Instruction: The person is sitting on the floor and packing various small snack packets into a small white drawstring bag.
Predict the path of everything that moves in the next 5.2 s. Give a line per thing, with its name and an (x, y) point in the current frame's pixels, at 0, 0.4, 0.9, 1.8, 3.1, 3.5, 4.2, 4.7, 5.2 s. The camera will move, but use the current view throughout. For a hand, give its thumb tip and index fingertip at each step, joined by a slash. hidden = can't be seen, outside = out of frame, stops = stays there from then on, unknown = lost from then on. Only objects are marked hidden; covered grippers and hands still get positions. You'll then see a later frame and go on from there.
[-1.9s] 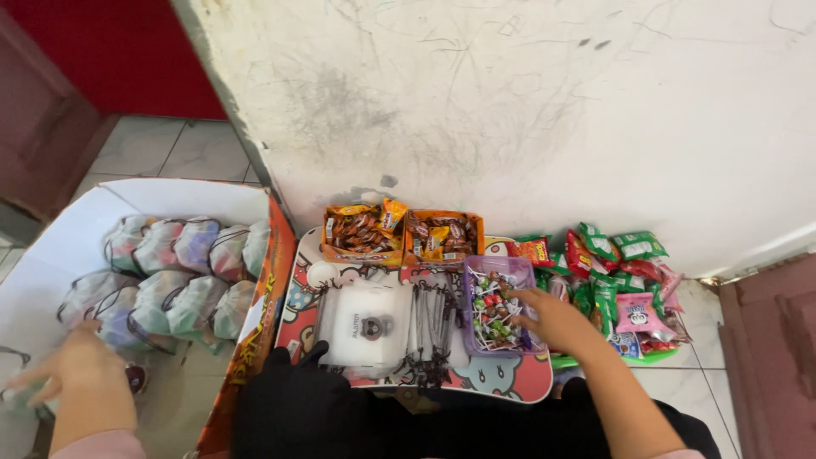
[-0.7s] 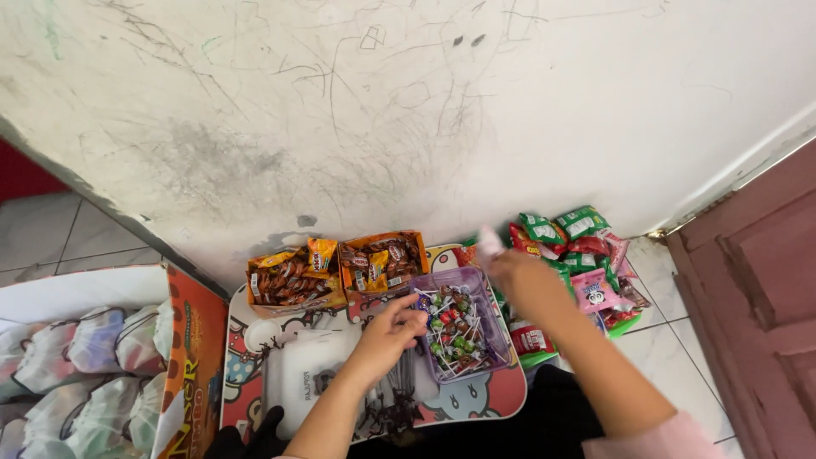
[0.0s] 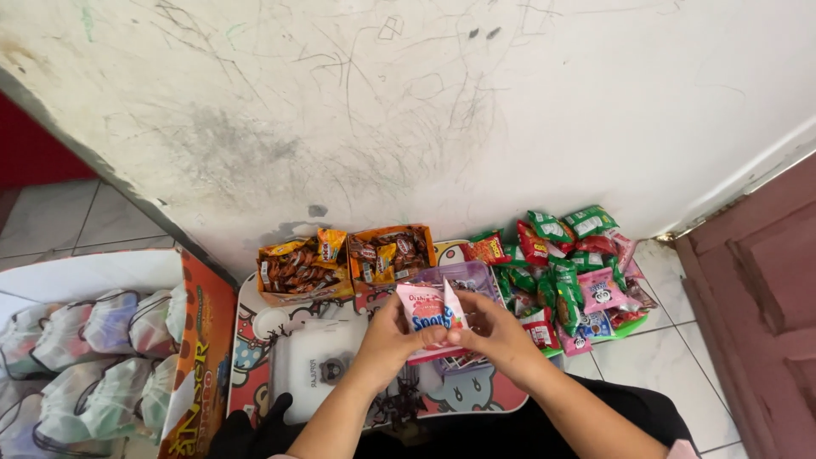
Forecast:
pink Sponge snack packet: (431, 319) (438, 315) (445, 323) (464, 265) (449, 281) stops
green snack packet: (567, 296) (567, 296) (567, 296) (567, 296) (567, 296) (569, 300) (571, 287) (578, 223) (565, 219)
left hand: (446, 329)/(430, 297) (446, 318)/(431, 296) (428, 301)/(435, 302) (412, 296)/(391, 276) (413, 319)/(408, 295) (414, 320)/(410, 301) (417, 324)/(413, 304) stops
right hand: (448, 333)/(448, 298) (451, 315)/(448, 302) (456, 301)/(453, 300) (466, 277)/(480, 256) (553, 264)/(548, 266) (560, 290)/(572, 289) (580, 292)/(589, 299) (590, 229)/(594, 231) (583, 224)/(609, 216)

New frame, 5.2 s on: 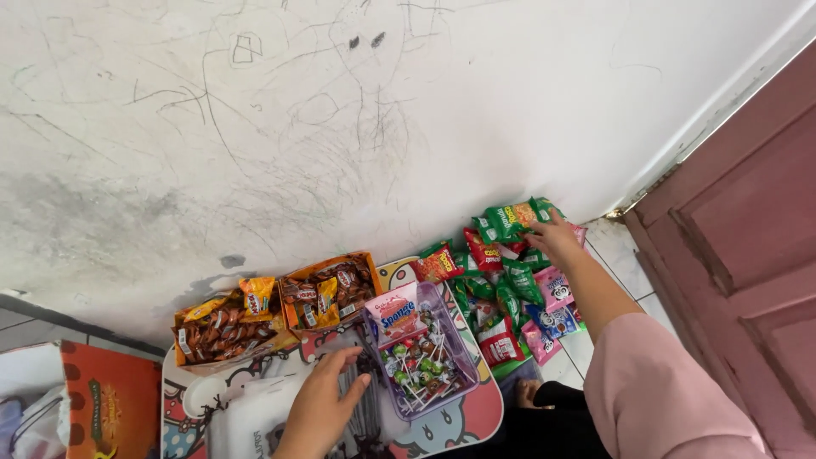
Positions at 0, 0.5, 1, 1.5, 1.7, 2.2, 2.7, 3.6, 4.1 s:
pink Hello Panda packet: (556, 288) (556, 288) (556, 271) (402, 360) (398, 360) (399, 387) (400, 340) (402, 351) (402, 351)
left hand: (367, 373)/(361, 350) (364, 378)/(358, 353) (361, 381)/(356, 355) (381, 366)/(379, 348) (377, 362)/(381, 366) (388, 385)/(371, 336) (339, 373)/(314, 337) (287, 388)/(260, 352) (298, 381)/(272, 347)
right hand: (530, 222)/(555, 209) (564, 272)/(581, 277) (570, 273)/(578, 275) (427, 352)/(425, 348) (416, 325)/(427, 342) (398, 347)/(396, 350) (421, 339)/(415, 325) (358, 305)/(348, 293) (352, 288)/(351, 276)

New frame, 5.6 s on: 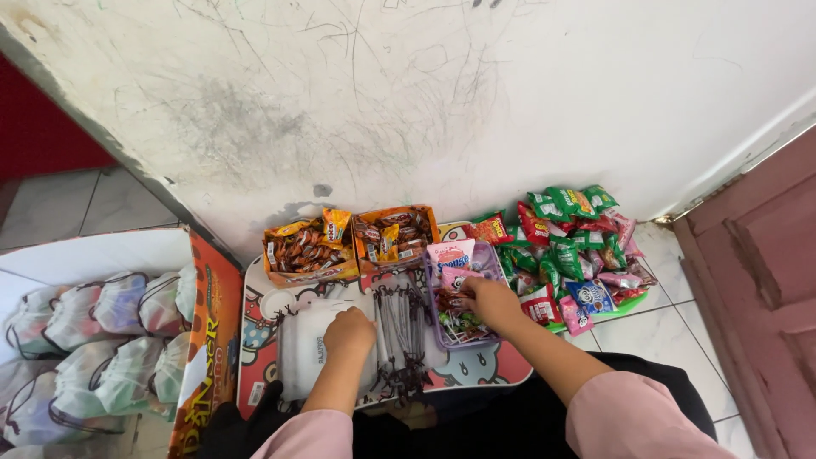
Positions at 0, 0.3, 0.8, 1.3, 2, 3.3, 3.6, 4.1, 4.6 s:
white drawstring bag with bear print: (325, 347) (325, 347) (325, 347) (331, 339) (392, 274) (431, 312) (423, 295) (420, 282) (415, 293)
left hand: (372, 320)/(359, 327) (379, 330)/(371, 339) (372, 302)/(364, 305) (362, 317)/(350, 302) (336, 271)/(337, 255) (417, 279)/(420, 285) (391, 283)/(395, 275) (395, 278)/(394, 261) (403, 280)/(401, 259)
right hand: (463, 303)/(465, 291) (462, 303)/(465, 292) (462, 310)/(467, 289) (462, 310)/(467, 292) (448, 262)/(440, 265) (421, 294)/(426, 282) (432, 279)/(435, 264) (448, 252)/(443, 244) (467, 268)/(464, 255)

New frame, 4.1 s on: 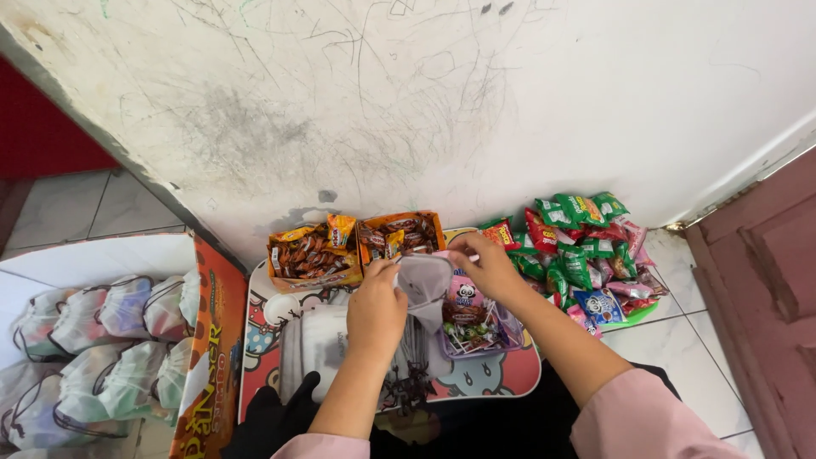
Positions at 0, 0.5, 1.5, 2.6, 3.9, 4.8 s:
pink Sponge snack packet: (456, 259) (456, 267) (430, 264) (415, 268) (377, 236) (407, 250)
pink Hello Panda packet: (464, 291) (464, 291) hidden hidden (542, 201) (475, 247)
white drawstring bag with bear print: (423, 291) (418, 302) (451, 320) (442, 288) (408, 240) (438, 258)
left hand: (397, 288)/(397, 270) (405, 290)/(404, 269) (444, 304)/(451, 266) (387, 262)/(382, 263) (401, 267)/(358, 232) (440, 292)/(393, 247)
right hand: (452, 261)/(447, 253) (472, 276)/(469, 263) (451, 302)/(439, 291) (473, 274)/(462, 268) (558, 206)/(557, 201) (485, 262)/(496, 246)

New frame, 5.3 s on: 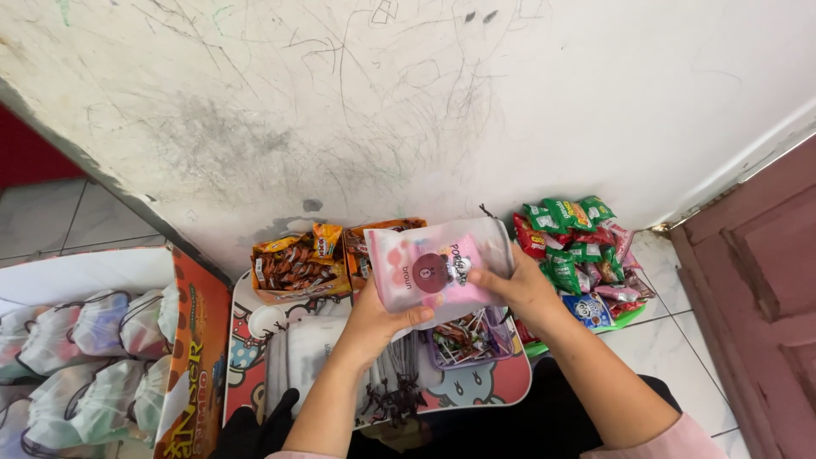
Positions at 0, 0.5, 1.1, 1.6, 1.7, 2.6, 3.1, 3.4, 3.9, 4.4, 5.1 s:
pink Sponge snack packet: (405, 265) (415, 274) (425, 269) (428, 267) (431, 267) (429, 275) (378, 256) (350, 253) (348, 258) (374, 258) (393, 268)
pink Hello Panda packet: (447, 270) (430, 301) (439, 289) (436, 290) (438, 291) (423, 301) (383, 280) (371, 276) (371, 284) (390, 292) (403, 303)
small brown chocolate snack packet: (453, 338) (453, 338) (453, 338) (453, 338) (453, 338) (453, 338) (453, 338) (447, 327) (469, 293) (510, 232) (460, 283)
white drawstring bag with bear print: (437, 269) (443, 288) (447, 282) (448, 279) (452, 280) (447, 287) (408, 257) (388, 247) (393, 254) (420, 268) (430, 281)
left hand: (450, 309)/(409, 253) (444, 314)/(412, 270) (425, 338)/(410, 271) (418, 328)/(414, 275) (420, 331)/(413, 272) (433, 322)/(419, 276) (397, 281)/(372, 261) (374, 263)/(357, 247) (368, 276)/(363, 249) (388, 281)/(388, 256) (408, 295)/(399, 267)
right hand: (466, 271)/(475, 257) (434, 313)/(437, 274) (445, 292)/(453, 259) (433, 298)/(447, 262) (435, 299)/(445, 263) (454, 320)/(441, 281) (464, 278)/(467, 257) (448, 330)/(448, 310) (474, 267)/(479, 257) (510, 252)/(515, 244) (459, 292)/(458, 274)

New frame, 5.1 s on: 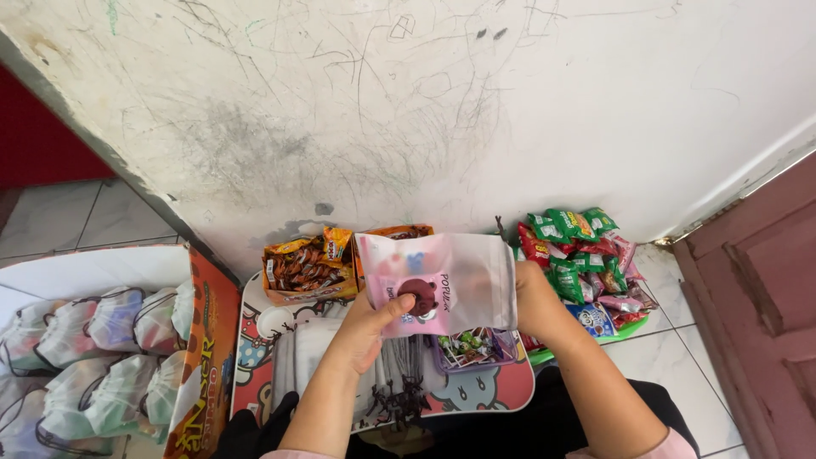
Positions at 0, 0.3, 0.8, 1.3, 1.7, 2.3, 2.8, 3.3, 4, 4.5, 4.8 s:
pink Sponge snack packet: (403, 269) (412, 270) (412, 271) (416, 274) (390, 267) (414, 274) (423, 313) hidden hidden hidden hidden
pink Hello Panda packet: (412, 303) (418, 306) (416, 306) (416, 311) (405, 301) (443, 297) (445, 321) (409, 271) (417, 276) (424, 279) hidden
small brown chocolate snack packet: (469, 283) (474, 288) (472, 288) (470, 304) hidden hidden hidden (430, 266) (439, 274) (445, 279) hidden
white drawstring bag with bear print: (439, 283) (448, 287) (446, 289) (447, 295) (427, 272) (449, 259) (440, 284) (425, 270) (442, 305) (436, 282) (457, 310)
green lollipop: hidden hidden hidden hidden hidden hidden hidden hidden hidden (521, 221) (474, 302)
left hand: (417, 295)/(407, 269) (425, 300)/(414, 272) (420, 296)/(408, 277) (425, 303)/(417, 278) (422, 291)/(400, 262) (440, 298)/(425, 271) (465, 343)/(433, 287) (425, 308)/(395, 277) (418, 305)/(406, 275) (433, 322)/(405, 282) (455, 350)/(436, 301)
right hand: (467, 292)/(467, 276) (468, 284)/(464, 276) (483, 272)/(473, 277) (479, 269)/(464, 287) (473, 274)/(478, 274) (441, 291)/(453, 251) (439, 306)/(446, 298) (467, 280)/(463, 281) (438, 333)/(448, 321) (520, 244)/(522, 225) (497, 309)/(480, 292)

